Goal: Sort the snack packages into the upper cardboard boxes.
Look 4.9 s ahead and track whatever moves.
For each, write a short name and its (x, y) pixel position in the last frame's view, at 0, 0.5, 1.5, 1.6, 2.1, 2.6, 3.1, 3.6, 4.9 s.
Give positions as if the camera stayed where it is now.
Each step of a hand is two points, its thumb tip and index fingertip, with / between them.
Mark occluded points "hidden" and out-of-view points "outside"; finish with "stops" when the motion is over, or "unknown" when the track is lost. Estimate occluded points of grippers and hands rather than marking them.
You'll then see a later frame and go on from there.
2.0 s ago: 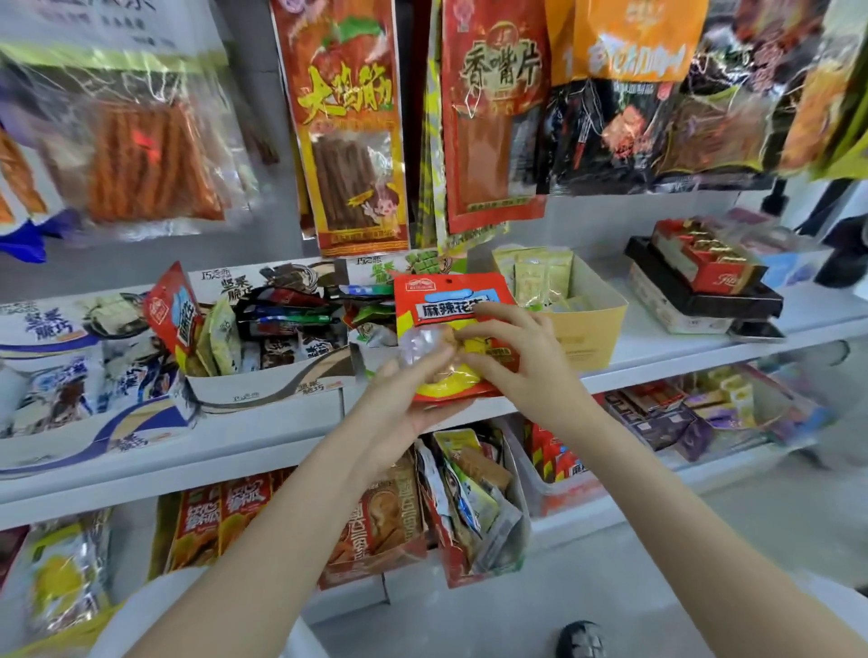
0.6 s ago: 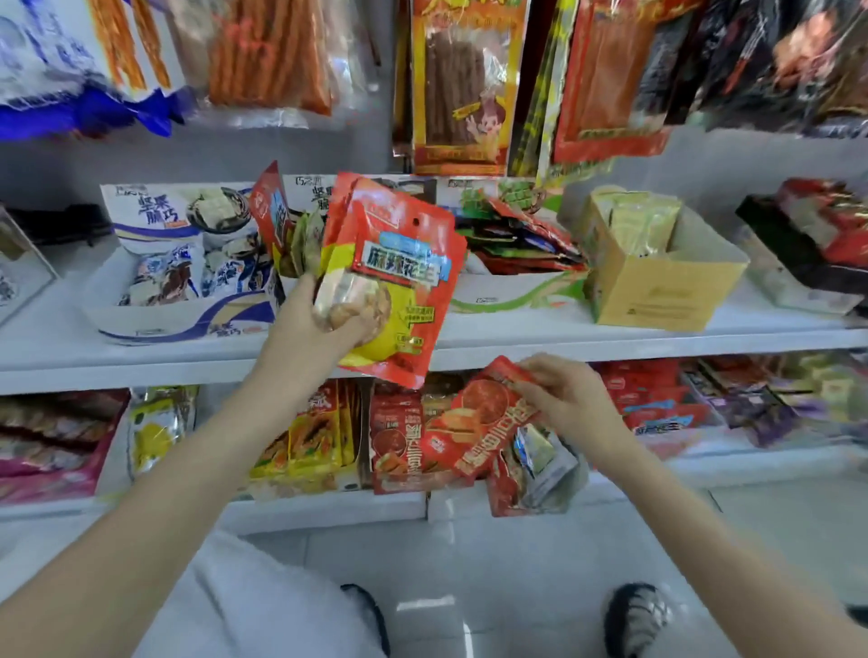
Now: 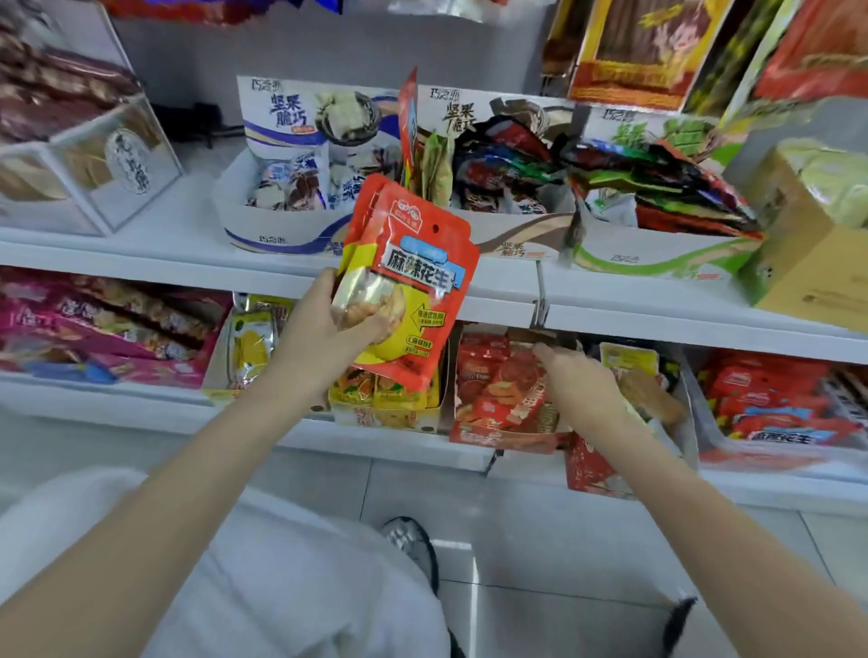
red and yellow peanut packets: (404, 282) (408, 283) (419, 285) (419, 286) (485, 314) (846, 416) (848, 399) outside (777, 431)
red fish tofu packet: (513, 396) (518, 406) (486, 388) stops
left hand: (390, 319)/(373, 279) (396, 317)/(379, 282) (405, 318)/(389, 282) (406, 320)/(389, 283) (469, 344)/(457, 304) (780, 418)/(779, 377) (737, 449)/(733, 433) (739, 450)/(753, 441) (733, 397)/(729, 399)
right hand: (564, 368)/(534, 340) (553, 423)/(537, 369) (501, 395)/(513, 385) (496, 383)/(515, 349) (551, 368)/(547, 356) (866, 426)/(858, 409) outside outside (828, 433)/(779, 414)

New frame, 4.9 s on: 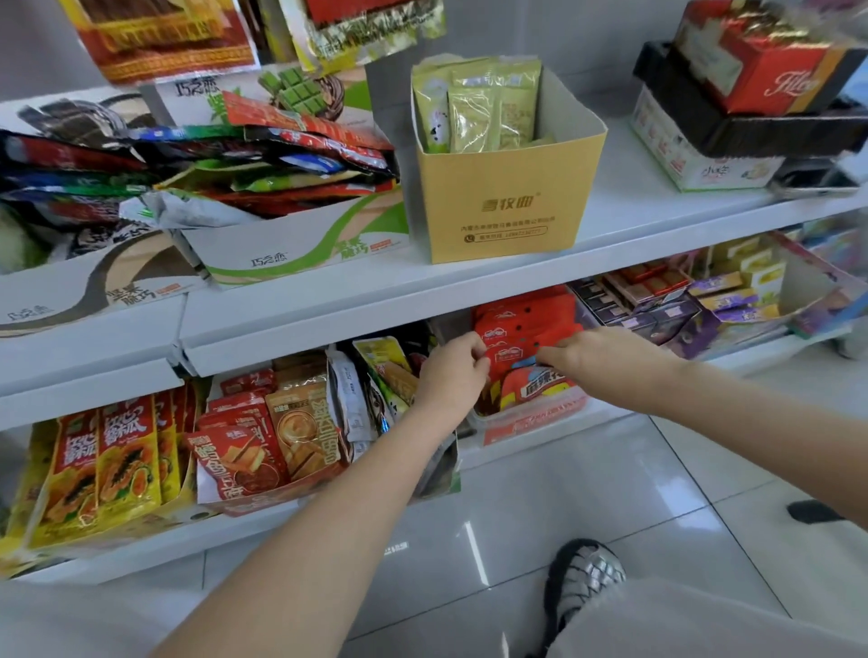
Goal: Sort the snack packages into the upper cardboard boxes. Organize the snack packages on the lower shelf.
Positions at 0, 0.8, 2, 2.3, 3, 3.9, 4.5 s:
red fish tofu packet: hidden hidden (262, 55) (226, 140) (66, 263) (192, 471) (254, 468)
black, green and red snack packets: hidden hidden hidden hidden (293, 73) (423, 382) (385, 387)
left hand: (487, 354)/(487, 356) (464, 372)/(482, 356) (172, 239)/(196, 210) (140, 145)/(158, 130) (35, 228)/(29, 222) (198, 444)/(202, 442) (246, 448)/(251, 451)
right hand: (575, 359)/(535, 354) (569, 365)/(553, 334) (289, 55)/(298, 61) (252, 150)/(233, 146) (289, 58)/(318, 58) (446, 340)/(458, 337) (435, 386)/(425, 374)

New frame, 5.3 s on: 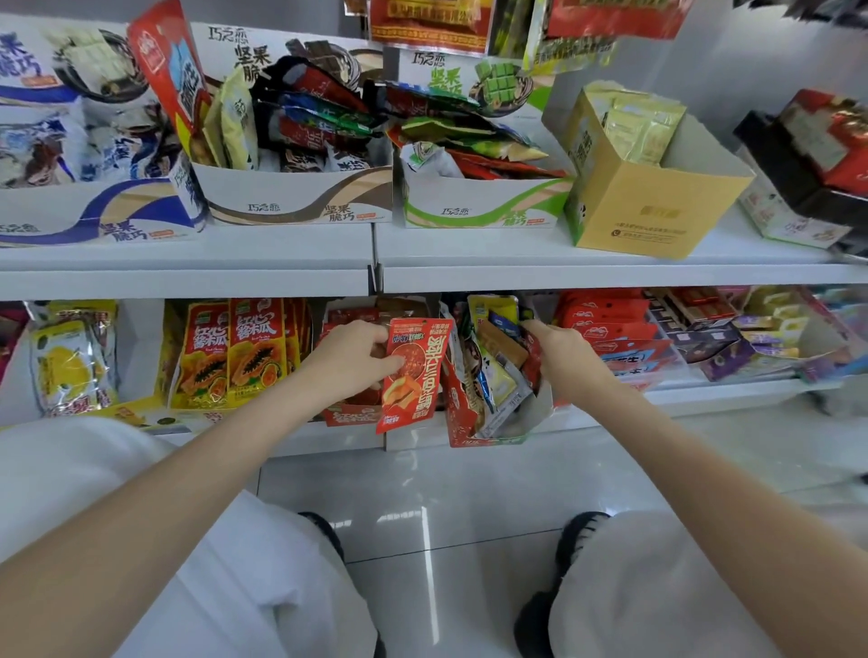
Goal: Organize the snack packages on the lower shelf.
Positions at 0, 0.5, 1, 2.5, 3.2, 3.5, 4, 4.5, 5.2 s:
red fish tofu packet: (414, 372) (405, 413) (345, 380) hidden (350, 375) stops
tan fish tofu packet: (502, 346) (502, 346) (502, 346) (464, 341) (404, 365) (397, 377) (403, 370) stops
tan fish tofu packet: hidden hidden hidden hidden hidden hidden hidden (493, 378) (509, 402)
left hand: (410, 355)/(412, 352) (383, 394)/(386, 404) (304, 407)/(311, 385) (411, 361)/(414, 339) (339, 376)/(351, 336) (347, 377)/(348, 334) (362, 376)/(359, 336) (442, 410)/(471, 365) (403, 231)/(427, 203)
right hand: (554, 352)/(525, 324) (428, 382)/(421, 382) (373, 360)/(369, 372) (510, 304)/(487, 283) (437, 331)/(407, 320) (427, 345)/(408, 339) (495, 366)/(502, 367) (512, 361)/(513, 349) (634, 204)/(626, 184)

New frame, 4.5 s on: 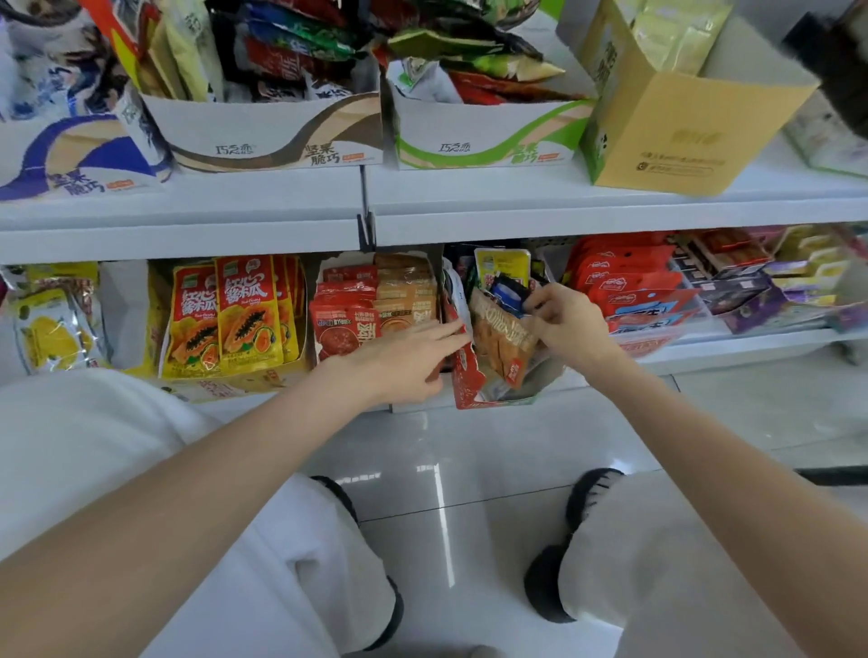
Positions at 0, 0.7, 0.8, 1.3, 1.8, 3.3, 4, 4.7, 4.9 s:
tan fish tofu packet: (502, 336) (519, 361) (519, 361) (519, 361) hidden (511, 347) (477, 326) (399, 338) (406, 333)
blue and white chocolate packet: hidden (586, 146) (532, 101) (241, 9) outside (19, 73) stops
left hand: (448, 372)/(478, 323) (395, 167)/(422, 133) (329, 123)/(348, 86) (132, 114)/(145, 72) outside (455, 347)/(492, 313) (400, 344)/(414, 334) (337, 353)/(351, 331) (345, 345)/(363, 318)
right hand: (523, 317)/(524, 304) (675, 119)/(667, 92) (633, 83)/(607, 54) outside outside (526, 353)/(532, 339) (519, 311)/(509, 296) (437, 314)/(420, 314) (459, 298)/(448, 287)

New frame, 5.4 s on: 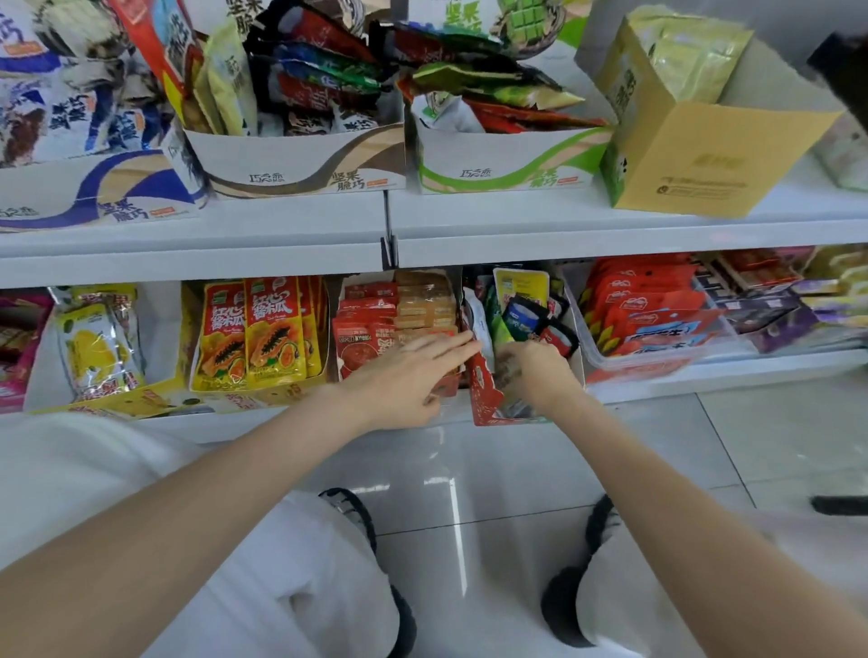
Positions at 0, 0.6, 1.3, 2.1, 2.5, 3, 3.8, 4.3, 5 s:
brown and white chocolate packet: hidden (515, 321) (518, 224) (289, 107) hidden hidden hidden hidden hidden
light green candy pouch: (502, 336) (502, 336) (429, 260) (262, 238) (258, 248) (375, 309) (425, 327) (296, 231) (262, 239)
brown and white chocolate packet: hidden hidden hidden hidden hidden hidden (522, 320) (346, 101) (301, 124)
left hand: (444, 392)/(486, 333) (448, 381)/(495, 353) (397, 257)/(393, 249) (231, 226)/(236, 223) (234, 235)/(235, 234) (353, 288)/(351, 286) (408, 305)/(409, 305) (284, 195)/(271, 192) (266, 202)/(245, 207)
right hand: (518, 375)/(498, 356) (522, 336)/(543, 351) (535, 236)/(524, 265) (298, 93)/(291, 99) (297, 104)/(329, 130) (509, 338)/(506, 333) (533, 312)/(518, 309) (338, 102)/(325, 84) (299, 117)/(319, 107)

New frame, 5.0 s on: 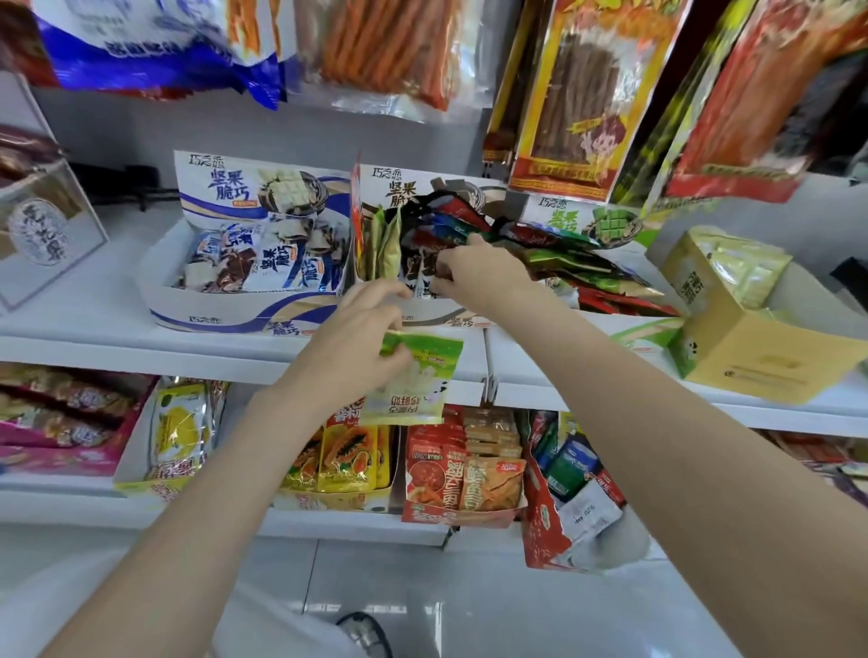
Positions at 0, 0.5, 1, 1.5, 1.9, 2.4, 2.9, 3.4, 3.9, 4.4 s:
light green candy pouch: (411, 379) (503, 365) (848, 261) (751, 307) (747, 317) (777, 358) (795, 334) (760, 308) (749, 328) (742, 315)
left hand: (409, 344)/(394, 346) (487, 333)/(480, 344) (599, 309)/(613, 292) (699, 291)/(699, 289) (781, 317)/(764, 324) (814, 363)/(775, 374) (818, 351)/(768, 364) (788, 338)/(769, 348) (784, 335)/(766, 346) (778, 332)/(761, 344)
right hand: (434, 275)/(445, 266) (513, 352)/(517, 326) outside (745, 317)/(770, 326) (770, 299)/(787, 314) (773, 356)/(848, 351) (831, 312)/(794, 268) (802, 283)/(796, 262) (752, 327)/(756, 258) (752, 300)/(742, 274)

